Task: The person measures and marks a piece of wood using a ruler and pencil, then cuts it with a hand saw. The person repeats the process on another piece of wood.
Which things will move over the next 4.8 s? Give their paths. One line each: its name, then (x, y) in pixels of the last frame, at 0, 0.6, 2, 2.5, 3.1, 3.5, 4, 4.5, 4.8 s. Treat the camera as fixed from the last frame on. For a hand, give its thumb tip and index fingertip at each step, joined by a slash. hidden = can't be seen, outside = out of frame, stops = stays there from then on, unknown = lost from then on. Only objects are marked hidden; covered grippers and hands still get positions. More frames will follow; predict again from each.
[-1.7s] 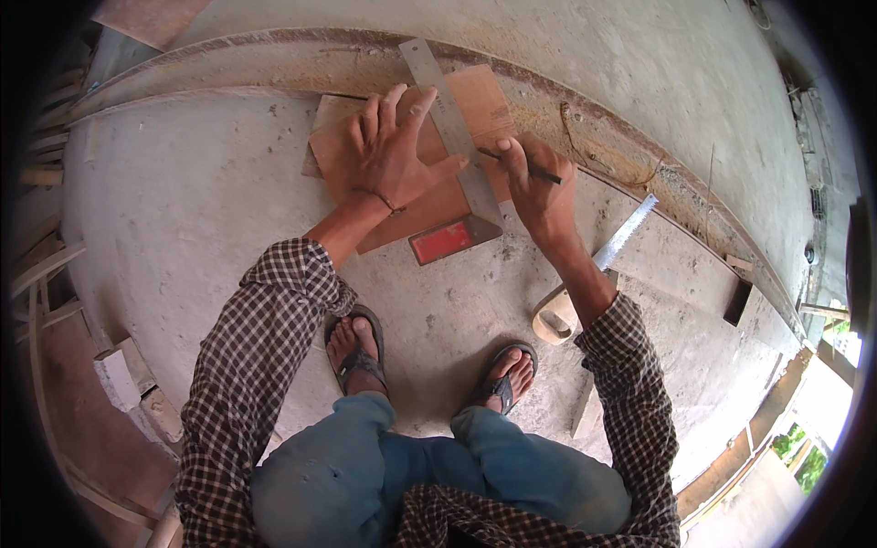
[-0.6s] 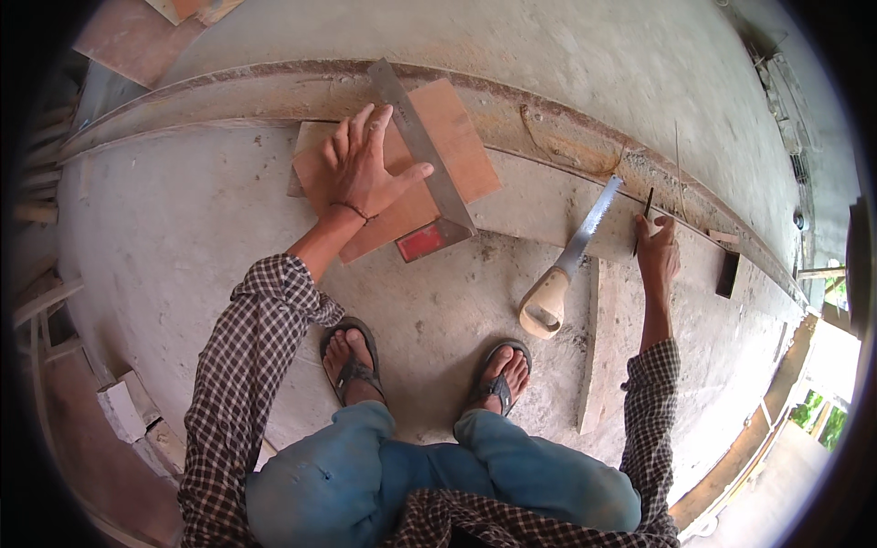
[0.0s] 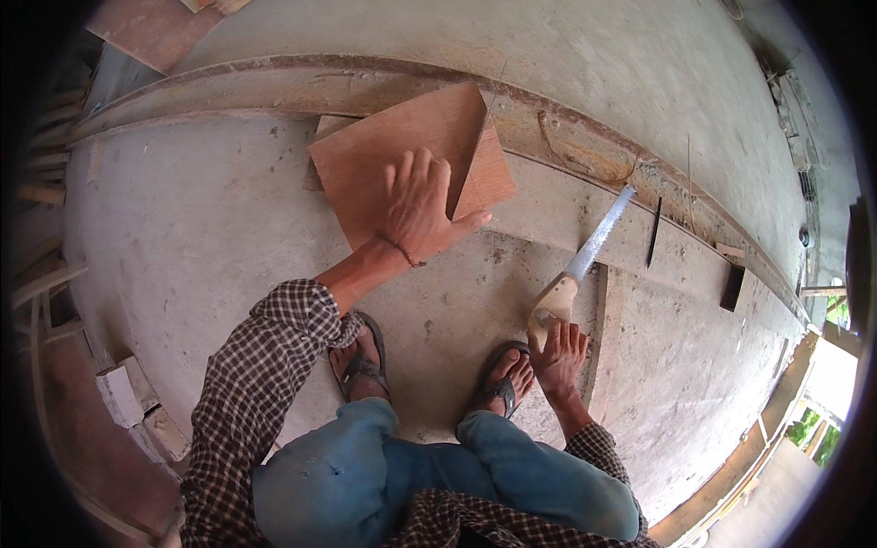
steel try square with red handle: (466, 171) (518, 290) (480, 293) (480, 293) hidden hidden hidden hidden hidden
hand saw with wooden handle: (575, 271) (675, 293) outside outside (355, 47) (328, 56) (312, 53) (309, 49) (306, 59)
reddish plywood board: (408, 167) (408, 167) (422, 113) (411, 105) (371, 121) (354, 132) stops
left hand: (474, 206)/(445, 169) (487, 315)/(471, 311) (367, 81)/(368, 96) (352, 89)/(350, 100) (322, 113)/(322, 130) (317, 108)/(318, 138) (318, 107)/(321, 135) stops
right hand: (534, 335)/(547, 314) (607, 337)/(619, 339) (619, 27)/(643, 19) (519, 32)/(546, 40) (423, 76)/(411, 55) (400, 84)/(382, 66) (385, 80)/(364, 65) (385, 66)/(361, 54) (372, 79)/(348, 63)

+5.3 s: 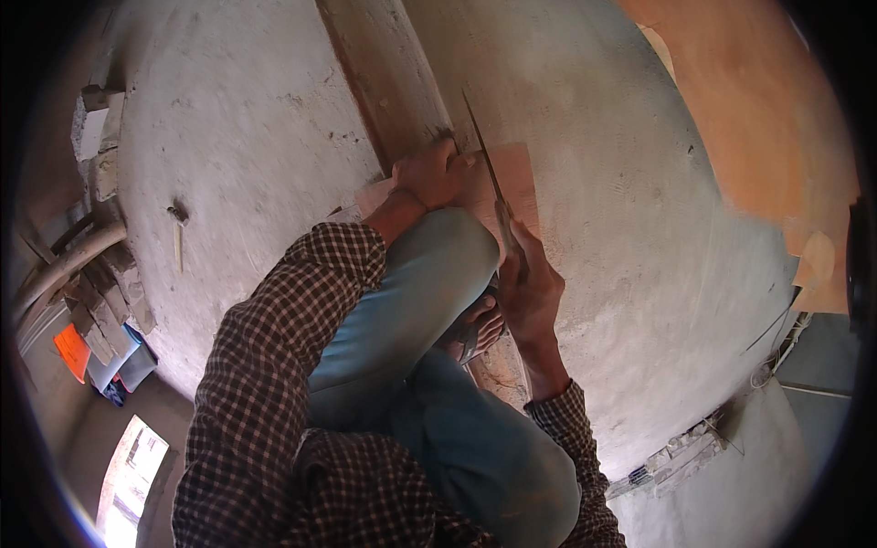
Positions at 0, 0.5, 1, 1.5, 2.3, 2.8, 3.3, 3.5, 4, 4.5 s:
hand saw with wooden handle: (500, 201) (498, 193) (506, 220) (518, 256) (509, 237) (518, 266) (518, 261) (498, 199) (503, 222) (516, 261)
right hand: (517, 264)/(522, 232) (513, 255)/(520, 218) (523, 275)/(529, 240) (531, 295)/(535, 265) (522, 286)/(530, 254) (527, 305)/(535, 275) (523, 297)/(529, 267) (511, 261)/(517, 227) (516, 276)/(519, 246) (522, 301)/(529, 270)

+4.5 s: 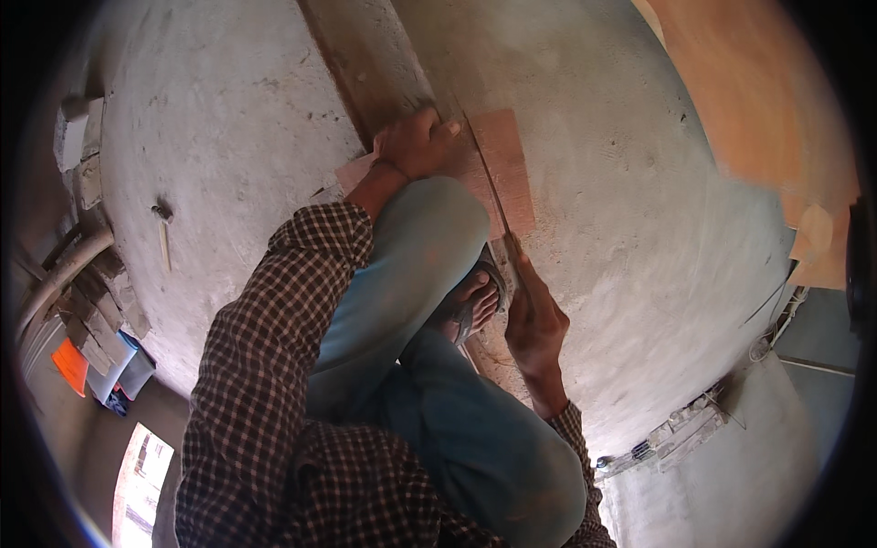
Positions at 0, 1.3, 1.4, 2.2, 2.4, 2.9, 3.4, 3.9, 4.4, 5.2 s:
hand saw with wooden handle: (508, 233) (510, 241) (514, 255) (513, 258) (495, 204) (495, 204) (497, 221) (503, 245) (511, 267) (499, 232)
reddish plywood board: (449, 167) (449, 166) (450, 168) (451, 165) (452, 165) (453, 165) (452, 162) (450, 163) (449, 164) (472, 172)
left hand: (456, 126)/(432, 131) (455, 126)/(432, 131) (455, 125)/(431, 130) (452, 125)/(428, 131) (451, 124)/(426, 131) (449, 124)/(424, 131) (448, 123)/(425, 130) (446, 123)/(423, 130) (449, 124)/(424, 130) (503, 130)/(505, 101)
right hand: (517, 274)/(522, 242) (520, 284)/(522, 254) (521, 289)/(523, 260) (522, 298)/(528, 271) (510, 263)/(516, 234) (509, 265)/(512, 233) (510, 276)/(515, 245) (517, 297)/(520, 269) (522, 310)/(522, 280) (507, 277)/(513, 245)

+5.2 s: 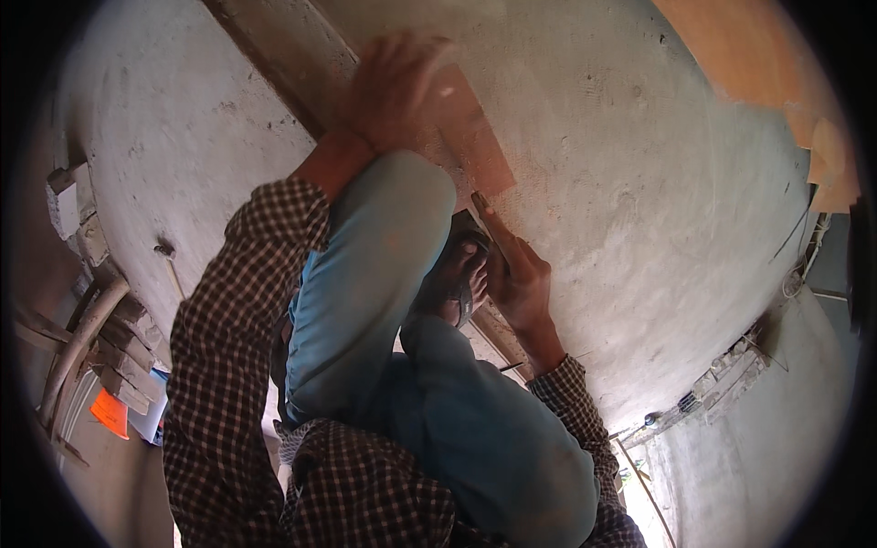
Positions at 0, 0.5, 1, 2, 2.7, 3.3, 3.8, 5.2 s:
hand saw with wooden handle: (477, 197) (484, 214) (488, 205) (496, 227) (492, 214) (501, 229) (528, 269) (588, 227)
reddish plywood board: (432, 140) (440, 155) (439, 152) (436, 150) (441, 149) (446, 147) (444, 142) (376, 71)
left hand: (455, 88)/(448, 56) (486, 110)/(475, 99) (491, 107)/(476, 97) (487, 106)/(472, 97) (489, 109)/(473, 99) (486, 108)/(472, 99) (485, 97)/(473, 88) outside
right hand: (497, 244)/(494, 208) (511, 266)/(501, 231) (511, 257)/(504, 222) (523, 281)/(514, 250) (517, 271)/(511, 239) (522, 280)/(515, 249) (542, 307)/(538, 280) (453, 89)/(462, 59)

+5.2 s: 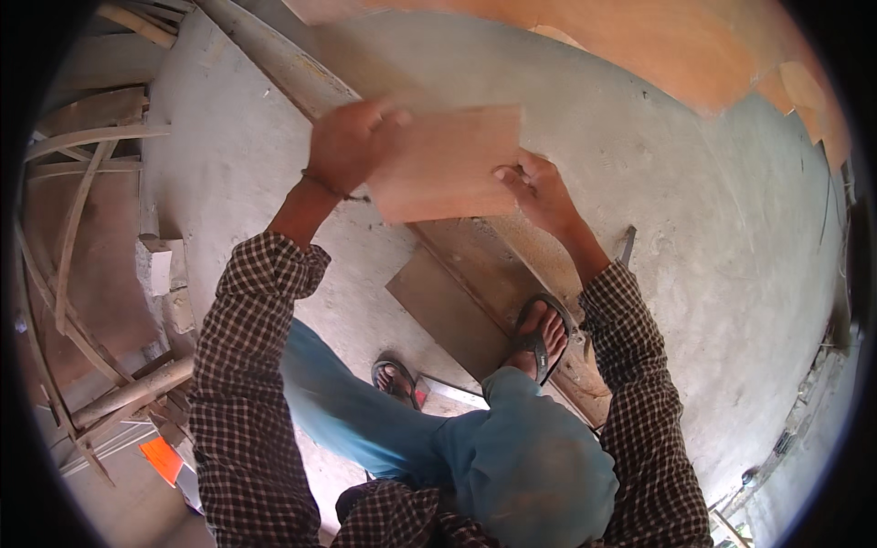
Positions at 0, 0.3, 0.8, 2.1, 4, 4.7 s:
reddish plywood board: (444, 163) (451, 153) (439, 175) (450, 241) (416, 268) (431, 292)
left hand: (392, 113)/(386, 90) (358, 168)/(375, 159) (368, 217)/(371, 193) (383, 237)/(389, 226) (369, 221)/(372, 224) (409, 386)/(417, 379)
right hand: (494, 171)/(496, 152) (506, 174)/(503, 180) (505, 215)/(524, 232) (525, 253)/(521, 253) (489, 435)/(495, 435) (583, 430)/(588, 432)

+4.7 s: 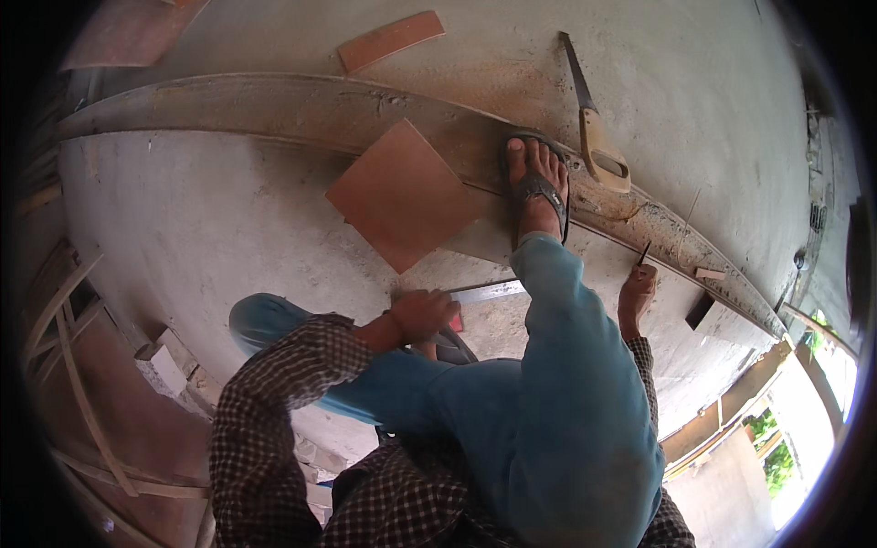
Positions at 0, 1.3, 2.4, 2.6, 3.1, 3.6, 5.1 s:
steel try square with red handle: (477, 295) (465, 306) (375, 188) (374, 187) (375, 189) (374, 187) (382, 204)
dark pencil: (640, 263) (617, 155) (455, 110) (454, 106) (454, 109) (451, 109) (464, 136)
left hand: (442, 310)/(444, 298) (422, 321)/(420, 287) (343, 207)/(340, 206) (343, 206)/(341, 204) (345, 206)/(344, 206) (344, 202)/(340, 205) (348, 216)/(347, 215)
right hand: (637, 269)/(643, 270) (589, 148)/(589, 153) (437, 134)/(444, 125) (436, 133)/(443, 124) (436, 133)/(442, 125) (435, 135)/(442, 124) (452, 161)/(460, 153)

